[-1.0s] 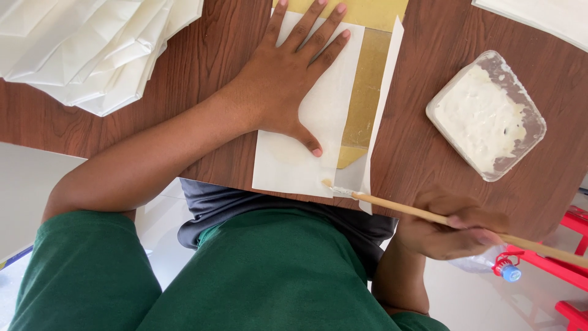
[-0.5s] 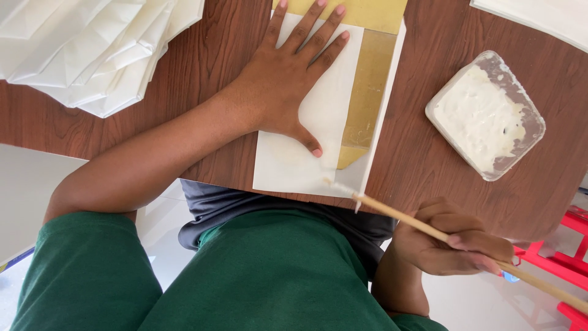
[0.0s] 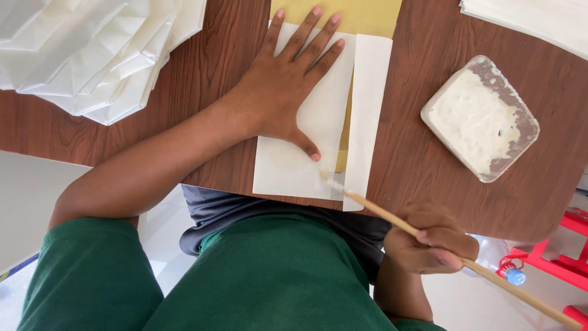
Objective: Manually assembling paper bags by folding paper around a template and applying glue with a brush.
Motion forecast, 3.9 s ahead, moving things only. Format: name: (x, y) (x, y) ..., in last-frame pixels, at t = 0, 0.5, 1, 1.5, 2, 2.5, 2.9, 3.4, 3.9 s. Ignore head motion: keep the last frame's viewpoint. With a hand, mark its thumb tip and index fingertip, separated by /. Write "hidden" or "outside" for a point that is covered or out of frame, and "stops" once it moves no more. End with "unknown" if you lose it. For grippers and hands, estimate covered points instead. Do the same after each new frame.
wooden-handled glue brush: (436, 244) (435, 243) (521, 182) (512, 150) (497, 135) stops
white paper sheet: (317, 118) (321, 115) (325, 113) (334, 122) (334, 114) (327, 120) (317, 121) (318, 111) (322, 110)
left hand: (318, 164)/(344, 40) (317, 164)/(345, 38) (321, 159)/(351, 35) (320, 161)/(355, 39) (337, 93)/(350, 43) (325, 88)/(339, 43) stops
right hand: (455, 260)/(432, 238) (451, 259)/(419, 236) (575, 211)/(556, 191) (554, 165)/(522, 172) (480, 180)/(468, 216) (385, 121)/(406, 116) (354, 99)/(363, 106) (353, 87)/(361, 103) (353, 88)/(363, 101)

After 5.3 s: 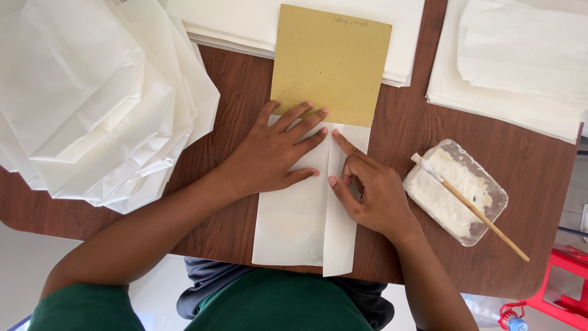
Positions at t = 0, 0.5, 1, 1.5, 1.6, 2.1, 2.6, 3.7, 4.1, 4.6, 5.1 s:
left hand: (317, 172)/(322, 138) (317, 165)/(335, 133) (326, 163)/(332, 132) (327, 164)/(333, 132) (327, 165)/(334, 132) (328, 166)/(332, 133) (319, 152)/(334, 135) (321, 155)/(346, 134) (296, 275)/(321, 219) (289, 261)/(301, 244) (265, 246)/(301, 235)
right hand: (334, 176)/(349, 190) (343, 217)/(354, 218) (329, 267)/(334, 265) (326, 262)/(326, 268) (326, 262)/(324, 265) (321, 265)/(322, 265) (332, 200)/(338, 170) (336, 314)/(334, 255) (346, 236)/(346, 212) stops

